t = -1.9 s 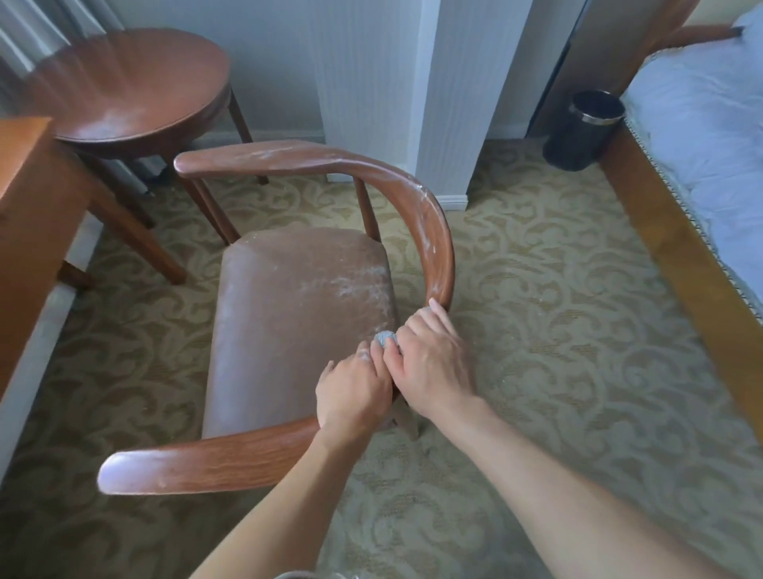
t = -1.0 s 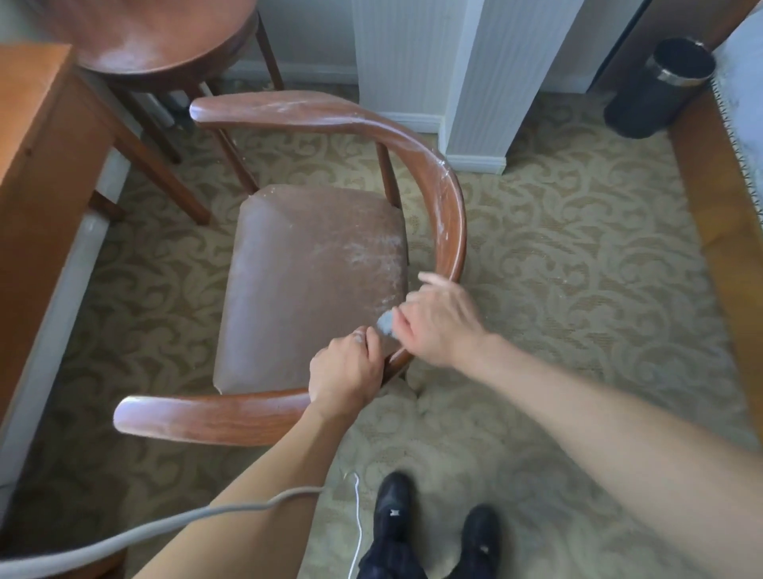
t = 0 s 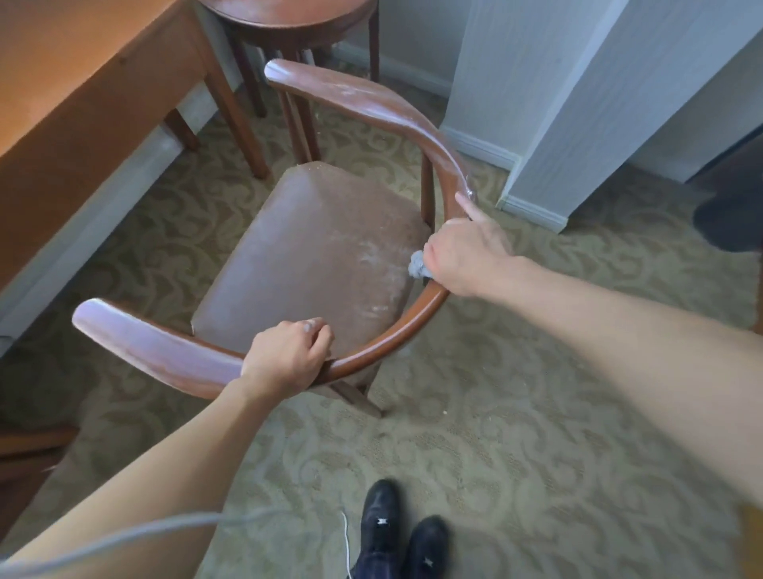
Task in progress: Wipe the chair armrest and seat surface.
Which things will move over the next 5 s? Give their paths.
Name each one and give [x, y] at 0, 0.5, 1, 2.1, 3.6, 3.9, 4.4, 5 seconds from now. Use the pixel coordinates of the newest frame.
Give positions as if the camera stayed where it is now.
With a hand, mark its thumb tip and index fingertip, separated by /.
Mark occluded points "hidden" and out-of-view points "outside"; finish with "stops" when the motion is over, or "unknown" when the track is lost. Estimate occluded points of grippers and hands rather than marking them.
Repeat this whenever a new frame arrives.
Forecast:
small grey-blue cloth: [420, 264] [372, 315] [430, 239] [432, 202] hidden [395, 151] [367, 135] [335, 118]
left hand: [326, 330]/[322, 340] [362, 302]/[356, 314] [431, 246]/[434, 255] [417, 249]/[418, 249] [434, 173]/[437, 189] [433, 174]/[426, 194] [412, 132]/[395, 156] [398, 123]/[373, 164]
right hand: [438, 242]/[458, 270] [370, 305]/[383, 306] [437, 222]/[441, 239] [438, 177]/[447, 191] [440, 170]/[457, 178] [390, 128]/[392, 139] [424, 141]/[431, 151] [334, 97]/[323, 113]

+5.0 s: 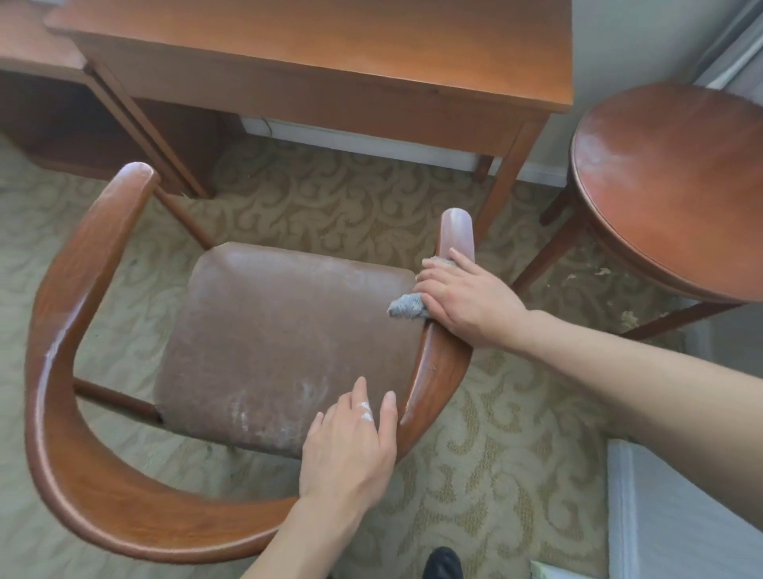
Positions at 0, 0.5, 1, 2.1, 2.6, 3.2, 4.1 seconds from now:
small grey-blue cloth: [411, 306] [422, 229] [441, 273] [448, 411] [457, 229] [476, 311] [416, 432]
left hand: [388, 395]/[359, 372] [389, 386]/[366, 369] [392, 386]/[374, 373] [397, 385]/[389, 398] [397, 386]/[390, 402] [397, 386]/[392, 401] [229, 489]/[246, 466]
right hand: [426, 296]/[421, 289] [441, 224]/[447, 224] [445, 288]/[477, 262] [461, 401]/[434, 429] [462, 230]/[461, 236] [480, 313]/[465, 335] [396, 448]/[407, 429]

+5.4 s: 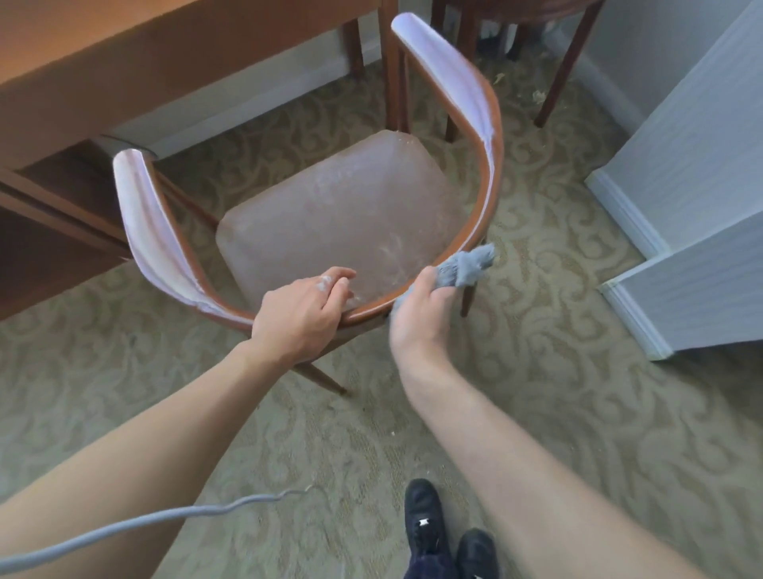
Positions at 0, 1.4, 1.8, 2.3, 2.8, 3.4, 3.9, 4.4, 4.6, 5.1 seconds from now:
small grey-blue cloth: [459, 270] [338, 348] [355, 338] [394, 317] [251, 336] [253, 327] [188, 304] [173, 313] [214, 280] [130, 274]
left hand: [342, 278]/[353, 283] [343, 285]/[354, 285] [340, 291]/[357, 293] [253, 283]/[273, 289] [255, 284]/[276, 273] [193, 217]/[220, 214] [186, 214]/[216, 214] [187, 222]/[214, 223] [181, 223]/[206, 229] [193, 232]/[209, 243]
right hand: [435, 268]/[446, 270] [356, 330]/[329, 310] [374, 321]/[347, 306] [389, 310]/[396, 305] [258, 322]/[260, 306] [245, 318]/[265, 325] [200, 282]/[184, 290] [173, 290]/[188, 302] [193, 276]/[230, 292] [110, 283]/[140, 268]

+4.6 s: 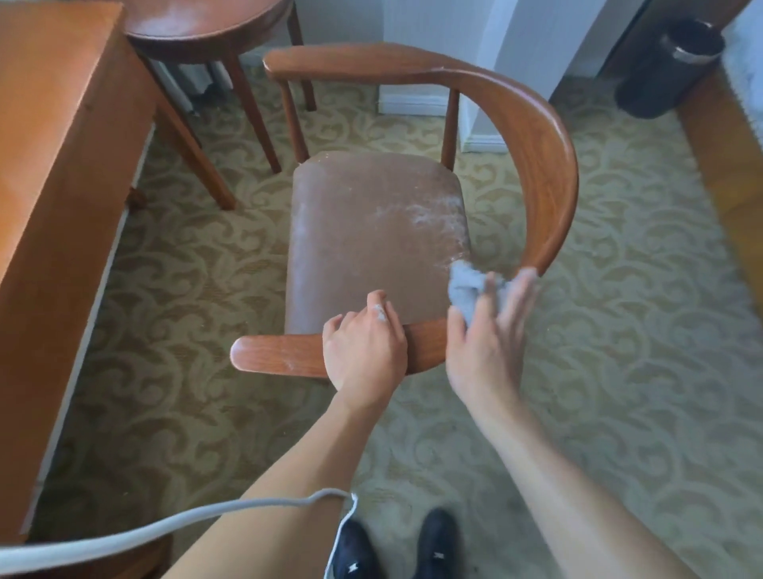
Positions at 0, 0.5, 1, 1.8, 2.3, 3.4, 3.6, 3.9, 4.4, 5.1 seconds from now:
small grey-blue cloth: [473, 289] [424, 374] [464, 350] [242, 394] [308, 272] [375, 164] [372, 178] [340, 245] [347, 221] [387, 210]
left hand: [379, 311]/[382, 304] [385, 311]/[391, 312] [333, 300]/[335, 298] [268, 300]/[287, 300] [311, 251]/[313, 265] [329, 142]/[337, 138] [330, 157]/[337, 156] [306, 237]/[307, 237] [320, 202]/[321, 200] [370, 75]/[389, 45]
right hand: [459, 307]/[490, 280] [424, 403]/[423, 361] [463, 340]/[453, 349] [273, 363]/[254, 360] [309, 259]/[304, 255] [420, 167]/[421, 184] [411, 182]/[418, 198] [371, 236]/[384, 235] [325, 243]/[326, 224] [368, 228]/[386, 204]

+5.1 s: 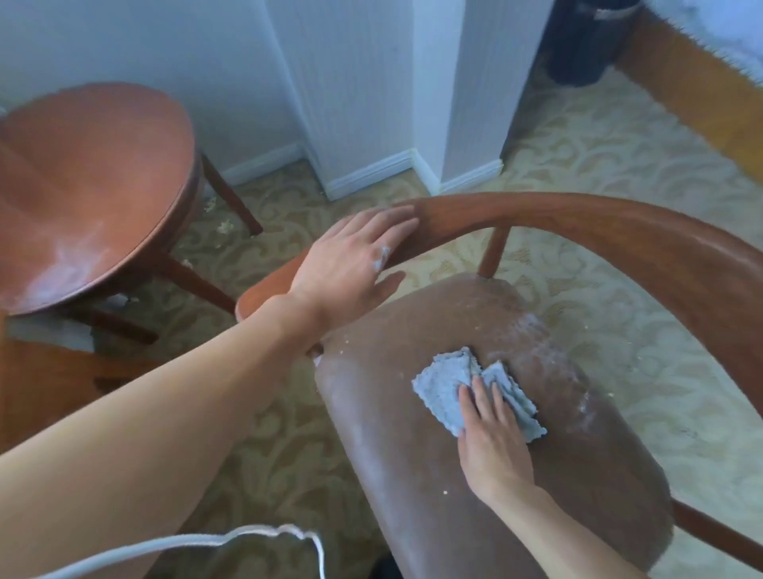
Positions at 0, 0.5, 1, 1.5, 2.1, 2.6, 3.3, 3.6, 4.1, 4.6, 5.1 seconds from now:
small grey-blue cloth: [471, 389] [487, 376] [493, 315] [455, 311] [510, 314] [409, 378] [559, 353] [388, 379] [592, 381] [391, 396] [523, 384]
left hand: [405, 271]/[409, 219] [404, 263]/[430, 213] stops
right hand: [462, 427]/[465, 379] [460, 388]/[459, 357] [467, 308]/[485, 281] [427, 300]/[435, 279] [493, 312]/[509, 284] [384, 391]/[387, 349] [524, 337]/[541, 305] [356, 392]/[357, 355] [584, 380]/[608, 366] [364, 425]/[371, 377] [520, 393]/[531, 354]

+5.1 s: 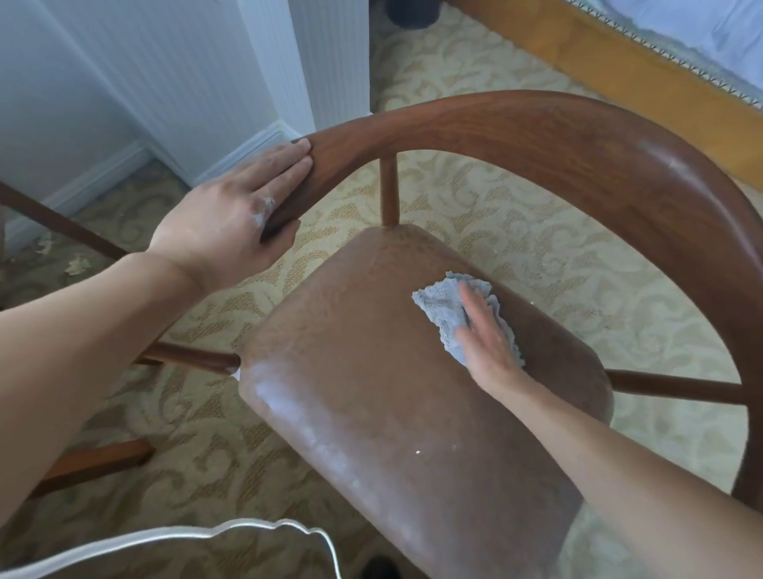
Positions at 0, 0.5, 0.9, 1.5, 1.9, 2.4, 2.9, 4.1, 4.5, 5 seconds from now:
small grey-blue cloth: [459, 316] [430, 326] [337, 371] [379, 379] [319, 434] [341, 344] [363, 433] [425, 431] [441, 440] [488, 382]
left hand: [291, 223]/[303, 157] [293, 220]/[303, 155] [294, 222]/[304, 156] [290, 218]/[300, 151] [295, 221]/[304, 156] [293, 217]/[300, 153] [296, 221]/[303, 158] [299, 237]/[305, 171] [462, 456]/[443, 396] [497, 401]/[496, 366]
right hand: [459, 326]/[457, 286] [405, 347]/[409, 312] [346, 398]/[320, 360] [363, 406]/[358, 362] [320, 466]/[293, 420] [330, 361]/[319, 319] [357, 454]/[366, 408] [425, 448]/[423, 396] [554, 421]/[547, 371] [753, 423]/outside

